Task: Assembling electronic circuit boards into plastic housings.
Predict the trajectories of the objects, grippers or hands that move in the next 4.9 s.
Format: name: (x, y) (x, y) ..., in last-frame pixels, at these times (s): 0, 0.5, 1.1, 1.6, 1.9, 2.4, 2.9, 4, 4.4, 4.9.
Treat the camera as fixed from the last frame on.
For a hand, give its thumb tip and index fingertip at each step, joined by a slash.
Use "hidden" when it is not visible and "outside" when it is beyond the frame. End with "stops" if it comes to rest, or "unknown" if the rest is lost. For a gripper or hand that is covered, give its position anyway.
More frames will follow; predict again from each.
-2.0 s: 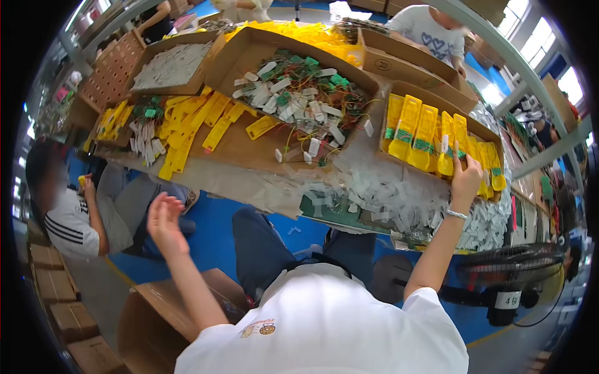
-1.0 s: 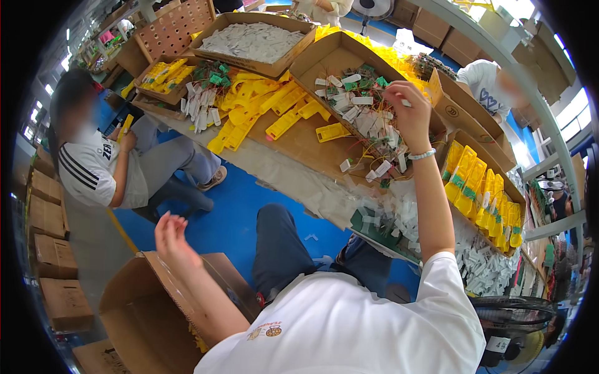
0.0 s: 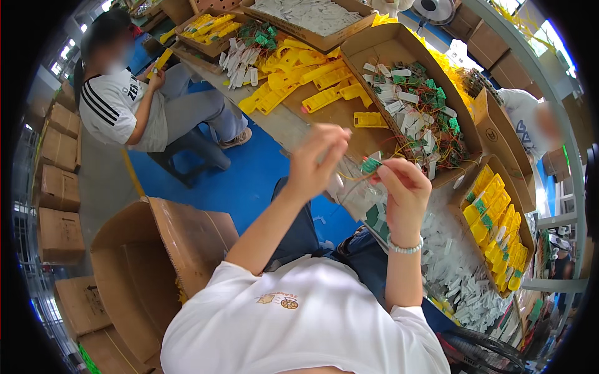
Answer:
green circuit board with wired battery: (371, 166) (393, 190) (357, 162) (373, 143) (370, 143) (359, 158) (377, 166) (366, 184) (371, 189) (379, 191)
yellow plastic housing: (321, 99) (323, 93) (309, 104) (289, 93) (278, 90) (277, 83) (292, 104) (376, 156) (383, 162) (390, 163)
left hand: (345, 147)/(348, 138) (317, 107)/(311, 91) (297, 118)/(296, 110) (278, 105)/(279, 87) (280, 103)/(275, 85) (286, 87)/(271, 65) (275, 74)/(289, 66) (357, 162)/(359, 133) (364, 176)/(368, 142) (369, 177)/(375, 144)
right hand: (380, 173)/(380, 165) (405, 193)/(404, 186) (368, 163)/(367, 161) (384, 147)/(383, 146) (381, 148)/(381, 147) (371, 161)/(372, 157) (391, 169)/(390, 165) (380, 186)/(380, 178) (387, 188)/(390, 176) (395, 193)/(397, 179)

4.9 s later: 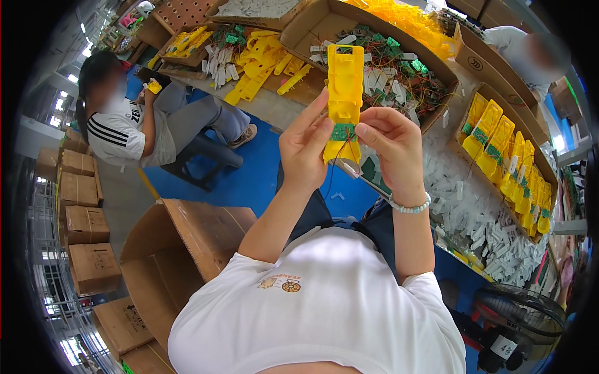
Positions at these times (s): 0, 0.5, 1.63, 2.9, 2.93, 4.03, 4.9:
green circuit board with wired battery: (343, 132) (352, 131) (304, 82) (329, 182) (331, 183) (296, 152) (198, 175)
yellow plastic housing: (344, 101) (353, 104) (292, 60) (339, 147) (341, 148) (296, 121) (190, 162)
left hand: (327, 120)/(326, 89) (342, 119)/(338, 87) (285, 70)/(279, 37) (315, 151)/(340, 119) (318, 152)/(341, 120) (287, 140)/(282, 114) (183, 170)/(189, 157)
right hand: (359, 129)/(361, 116) (367, 128)/(370, 119) (340, 136)/(344, 117) (365, 99)/(356, 76) (365, 99)/(356, 76) (292, 111)/(287, 98) (278, 6)/(278, 6)

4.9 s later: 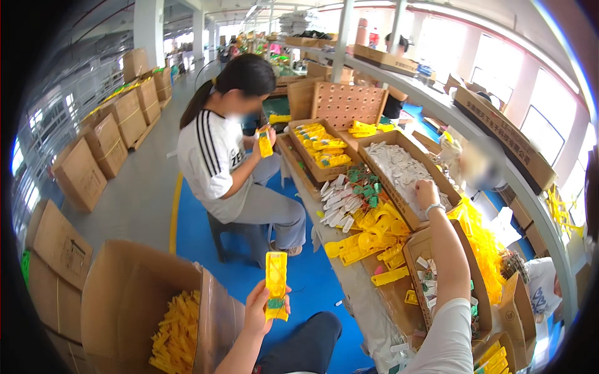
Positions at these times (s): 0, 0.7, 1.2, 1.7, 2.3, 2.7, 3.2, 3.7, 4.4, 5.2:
green circuit board with wired battery: (275, 303) (206, 337) (262, 363) hidden hidden hidden hidden hidden (393, 356) hidden
yellow plastic housing: (276, 285) (191, 317) (248, 334) (338, 353) (357, 346) (358, 344) (355, 344) (370, 346) (396, 345) hidden
white oval port cover: hidden hidden (305, 372) (351, 368) (362, 356) (359, 353) (362, 358) (364, 346) (380, 357) hidden
left hand: (266, 287)/(277, 278) (172, 320)/(196, 305) (222, 349)/(239, 314) (329, 348)/(336, 307) (348, 336)/(351, 301) (350, 335)/(350, 298) (340, 336)/(348, 302) (351, 326)/(369, 302) (367, 340)/(408, 321) (277, 276)/(283, 267)
right hand: (417, 190)/(417, 189) (433, 145)/(435, 127) outside/(313, 355) (357, 372)/(366, 355) (367, 360)/(368, 352) (366, 354)/(367, 347) (368, 359)/(369, 354) (374, 354)/(377, 347) (381, 365)/(409, 352) unknown

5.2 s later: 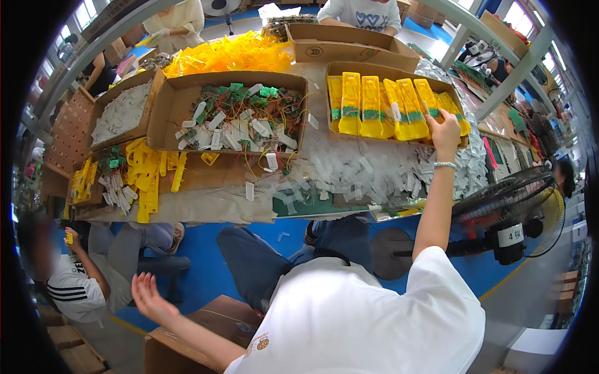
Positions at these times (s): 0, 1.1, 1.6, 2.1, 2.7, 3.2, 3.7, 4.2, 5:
yellow plastic housing: (449, 110) hidden hidden hidden (433, 112) stops
green circuit board with wired battery: hidden (209, 101) (212, 56) (204, 47) (173, 44) (170, 267) (181, 230) (195, 222) (190, 212)
yellow plastic housing: hidden hidden hidden hidden outside (105, 281) (129, 247) (146, 202) (176, 183)
left hand: (138, 285)/(136, 276) (171, 337)/(159, 342) (207, 343)/(196, 346) (205, 341)/(195, 342) outside (159, 281)/(110, 275) (174, 240)/(141, 249) (174, 209)/(143, 211) (170, 214)/(165, 196)
right hand: (428, 115)/(441, 110) (208, 103)/(213, 95) (217, 57)/(212, 51) (207, 45)/(209, 39) (187, 34)/(183, 31) (179, 244)/(169, 240) (194, 218)/(186, 213) (205, 207)/(197, 201) (202, 202)/(198, 197)

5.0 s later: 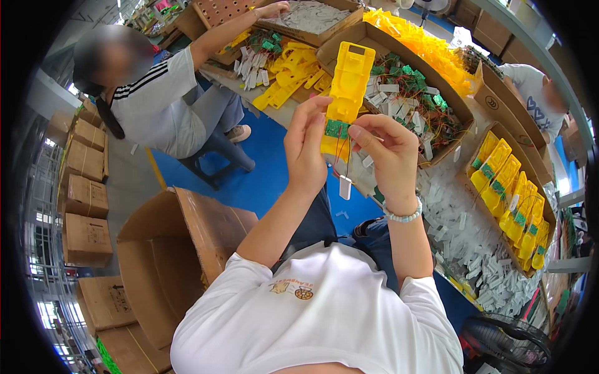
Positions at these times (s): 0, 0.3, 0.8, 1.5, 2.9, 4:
green circuit board with wired battery: (337, 129) (341, 129) (340, 142) (349, 132) (331, 177) (248, 164)
yellow plastic housing: (345, 99) (348, 99) (347, 111) (338, 101) (341, 148) (243, 147)
left hand: (319, 116)/(326, 99) (326, 119)/(327, 101) (324, 128)/(325, 111) (325, 124)/(311, 88) (323, 150)/(343, 136) (235, 154)/(246, 142)
right hand: (355, 130)/(354, 124) (355, 130)/(356, 123) (354, 143)/(354, 125) (353, 184)/(351, 175) (351, 120)/(339, 107) (331, 13)/(325, 12)

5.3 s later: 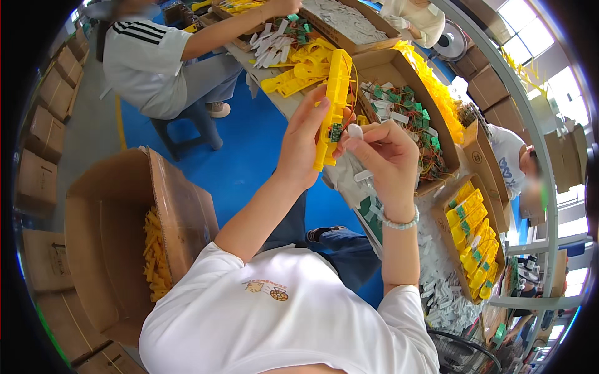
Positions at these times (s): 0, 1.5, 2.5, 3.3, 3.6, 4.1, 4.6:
green circuit board with wired battery: (335, 133) hidden (408, 167) (451, 227) (495, 282) (490, 278) (500, 290)
yellow plastic housing: (334, 108) (387, 132) (403, 138) (457, 208) (501, 273) (493, 272) (501, 288)
white oval port cover: (355, 134) (380, 150) (380, 157) (440, 218) hidden hidden hidden
left hand: (322, 101)/(334, 87) (379, 127)/(376, 104) (368, 125)/(407, 125) (402, 182)/(405, 165) (326, 130)/(330, 123) (300, 96)/(304, 95) (330, 105)/(333, 102)
right hand: (352, 142)/(363, 140) (387, 151)/(388, 141) (394, 189)/(420, 169) (436, 228)/(450, 227) (492, 277)/(497, 286) (481, 282)/(484, 287) (492, 273)/(496, 275)

